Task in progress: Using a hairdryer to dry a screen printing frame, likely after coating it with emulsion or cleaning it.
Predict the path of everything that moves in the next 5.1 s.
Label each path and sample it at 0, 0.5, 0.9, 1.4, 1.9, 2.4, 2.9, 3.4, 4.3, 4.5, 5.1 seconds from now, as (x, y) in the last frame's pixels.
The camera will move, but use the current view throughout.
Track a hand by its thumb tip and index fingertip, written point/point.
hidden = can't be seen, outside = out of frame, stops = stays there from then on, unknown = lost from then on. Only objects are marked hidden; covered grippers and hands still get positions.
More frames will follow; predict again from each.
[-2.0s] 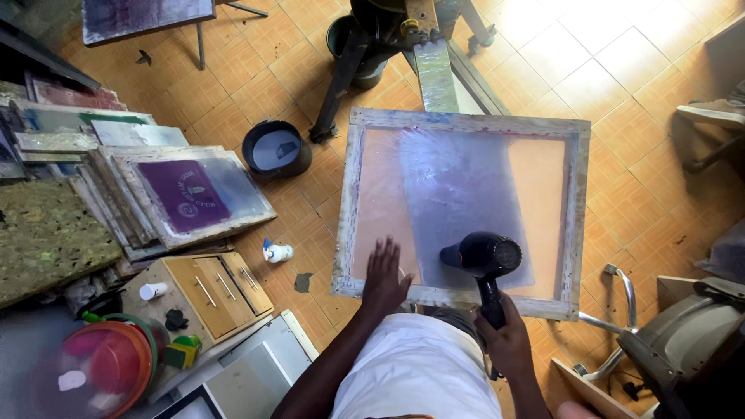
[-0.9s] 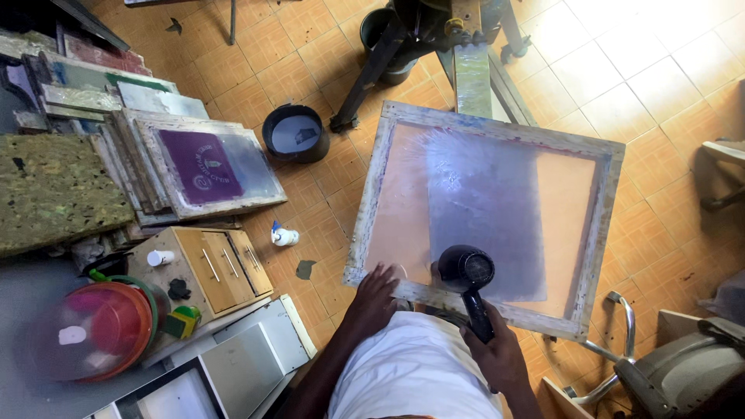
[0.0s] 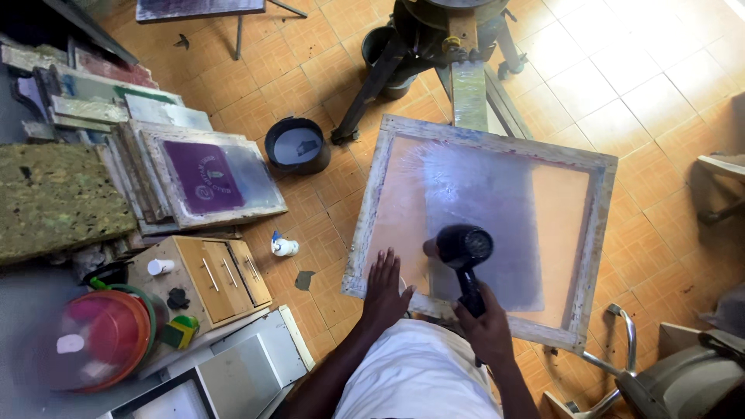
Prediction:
black hairdryer: (463, 249) (543, 274) (525, 269) (505, 264) (554, 289) (509, 255) (519, 267) (531, 267) (558, 245) (540, 255) (545, 282)
left hand: (413, 287)/(399, 257) (469, 293)/(470, 259) (453, 288)/(450, 253) (449, 280)/(430, 243) (462, 312)/(472, 278) (456, 315)/(471, 287) (450, 294)/(449, 263) (455, 293)/(449, 257) (452, 292)/(446, 257) (452, 292)/(445, 256) (478, 336)/(494, 313)
right hand: (454, 302)/(466, 281) (514, 324)/(527, 311) (499, 319)/(507, 314) (484, 314)/(492, 308) (525, 337)/(539, 329) (489, 307)/(500, 294) (499, 321)/(511, 304) (503, 315)/(512, 312) (527, 293)/(543, 279) (509, 303)/(520, 303) (513, 330)/(523, 326)

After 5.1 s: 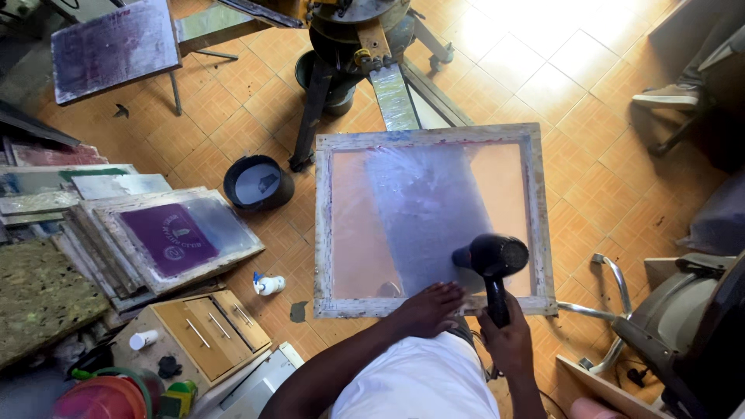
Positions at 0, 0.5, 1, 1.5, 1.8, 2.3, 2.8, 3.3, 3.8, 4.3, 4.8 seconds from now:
black hairdryer: (495, 258) (479, 269) (581, 303) (563, 267) (547, 241) (518, 236) (563, 252) (511, 227) (458, 207) (506, 220) (583, 227)
wooden screen printing frame with pale mesh: (431, 223) (433, 224) (427, 225) (428, 224) (430, 224) (433, 223) (432, 222) (436, 223) (438, 221) (440, 218) (446, 219)
left hand: (455, 325)/(465, 299) (426, 290)/(430, 280) (459, 304)/(460, 272) (474, 290)/(463, 253) (475, 293)/(460, 257) (470, 290)/(448, 257) (471, 289)/(454, 254) (444, 284)/(422, 256) (429, 283)/(396, 261) (445, 294)/(423, 262) (461, 271)/(439, 240)
right hand: (477, 311)/(486, 305) (469, 324)/(477, 306) (546, 347)/(557, 350) (539, 318)/(551, 320) (535, 293)/(542, 290) (517, 290)/(519, 275) (555, 308)/(564, 291) (505, 282)/(512, 266) (468, 259)/(472, 236) (505, 273)/(513, 269) (560, 278)/(573, 279)

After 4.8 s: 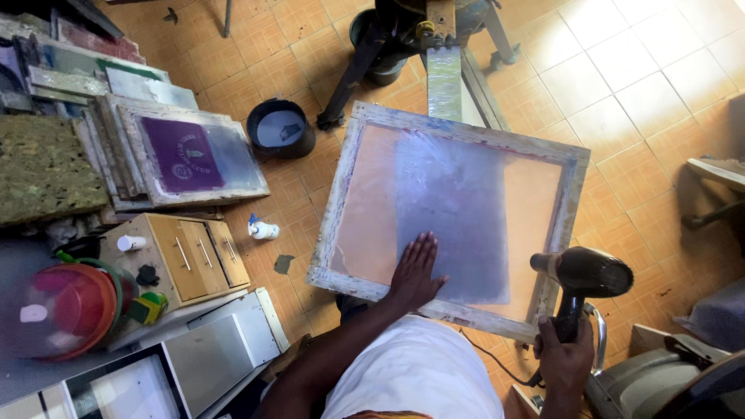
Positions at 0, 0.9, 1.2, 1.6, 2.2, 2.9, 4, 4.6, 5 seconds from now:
black hairdryer: (584, 275) (463, 246) (465, 253) (571, 274) (554, 232) (505, 196) (597, 205) (596, 160) (564, 148)
left hand: (447, 276)/(436, 240) (399, 283)/(387, 253) (412, 292)/(402, 261) (422, 298)/(419, 264) (406, 286)/(403, 259) stops
right hand: (541, 316)/(554, 322) (456, 302)/(463, 286) (458, 311)/(465, 297) (538, 322)/(549, 325) (517, 279)/(530, 283) (485, 249)/(499, 234) (556, 253)/(567, 254) (558, 208)/(571, 207) (534, 199)/(549, 190)

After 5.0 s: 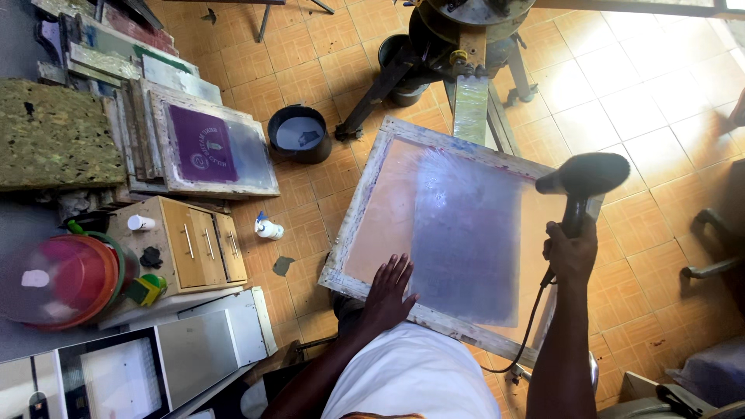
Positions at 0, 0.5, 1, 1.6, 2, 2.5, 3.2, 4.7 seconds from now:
black hairdryer: (585, 178) (555, 170) (584, 186) (599, 210) (594, 189) (573, 174) (533, 171) (501, 169)
right hand: (551, 224)/(566, 217) (528, 217)/(542, 209) (554, 232)/(567, 228) (560, 250)/(573, 253) (556, 232)/(571, 229) (541, 218)/(555, 213) (510, 218)/(525, 209) (483, 219)/(497, 207)

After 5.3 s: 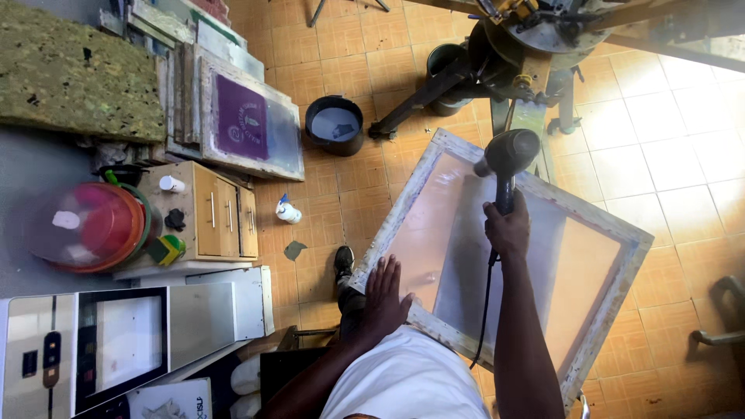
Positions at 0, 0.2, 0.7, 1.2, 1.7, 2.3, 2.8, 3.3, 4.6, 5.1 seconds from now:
black hairdryer: (509, 155) (495, 155) (480, 171) (497, 184) (468, 167) (446, 211) (463, 217) (462, 215) (527, 229) (510, 204)
left hand: (413, 295)/(400, 264) (413, 296)/(398, 263) (425, 301)/(419, 268) (426, 302)/(422, 270) (424, 305)/(423, 274) (424, 297)/(415, 265) (424, 297)/(415, 265) (434, 292)/(424, 260) (441, 267)/(430, 235) (440, 282)/(431, 251)
right hand: (483, 205)/(499, 200) (475, 203)/(485, 198) (465, 221)/(475, 208) (474, 232)/(491, 221) (457, 218)/(470, 204) (442, 265)/(449, 247) (454, 267)/(466, 251) (447, 265)/(458, 249) (499, 274)/(510, 266) (486, 250)/(501, 240)

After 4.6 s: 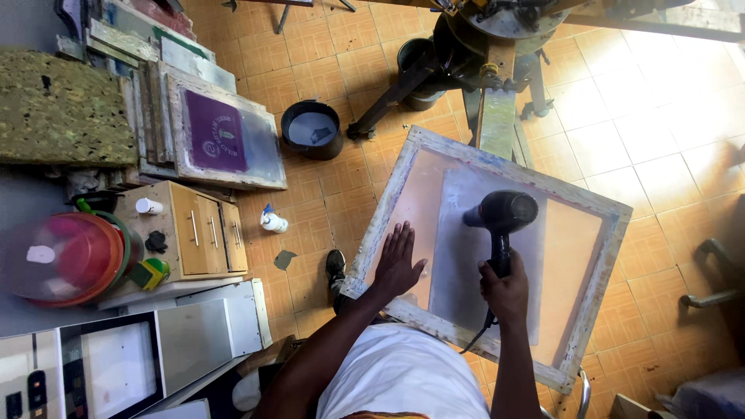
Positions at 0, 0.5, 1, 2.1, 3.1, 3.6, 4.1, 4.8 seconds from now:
black hairdryer: (504, 214) (486, 191) (496, 213) (493, 189) (455, 176) (521, 207) (566, 210) (566, 181)
left hand: (426, 261)/(413, 231) (427, 276)/(415, 246) (428, 274)/(416, 244) (429, 287)/(418, 256) (426, 288)/(415, 256) (413, 279)/(401, 247) (409, 274)/(396, 245) (406, 271)/(392, 243)
right hand: (482, 262)/(492, 253) (467, 239)/(481, 228) (477, 261)/(490, 250) (473, 237)/(484, 226) (445, 227)/(455, 212) (495, 253)/(506, 244) (533, 252)/(550, 245) (531, 225)/(547, 218)

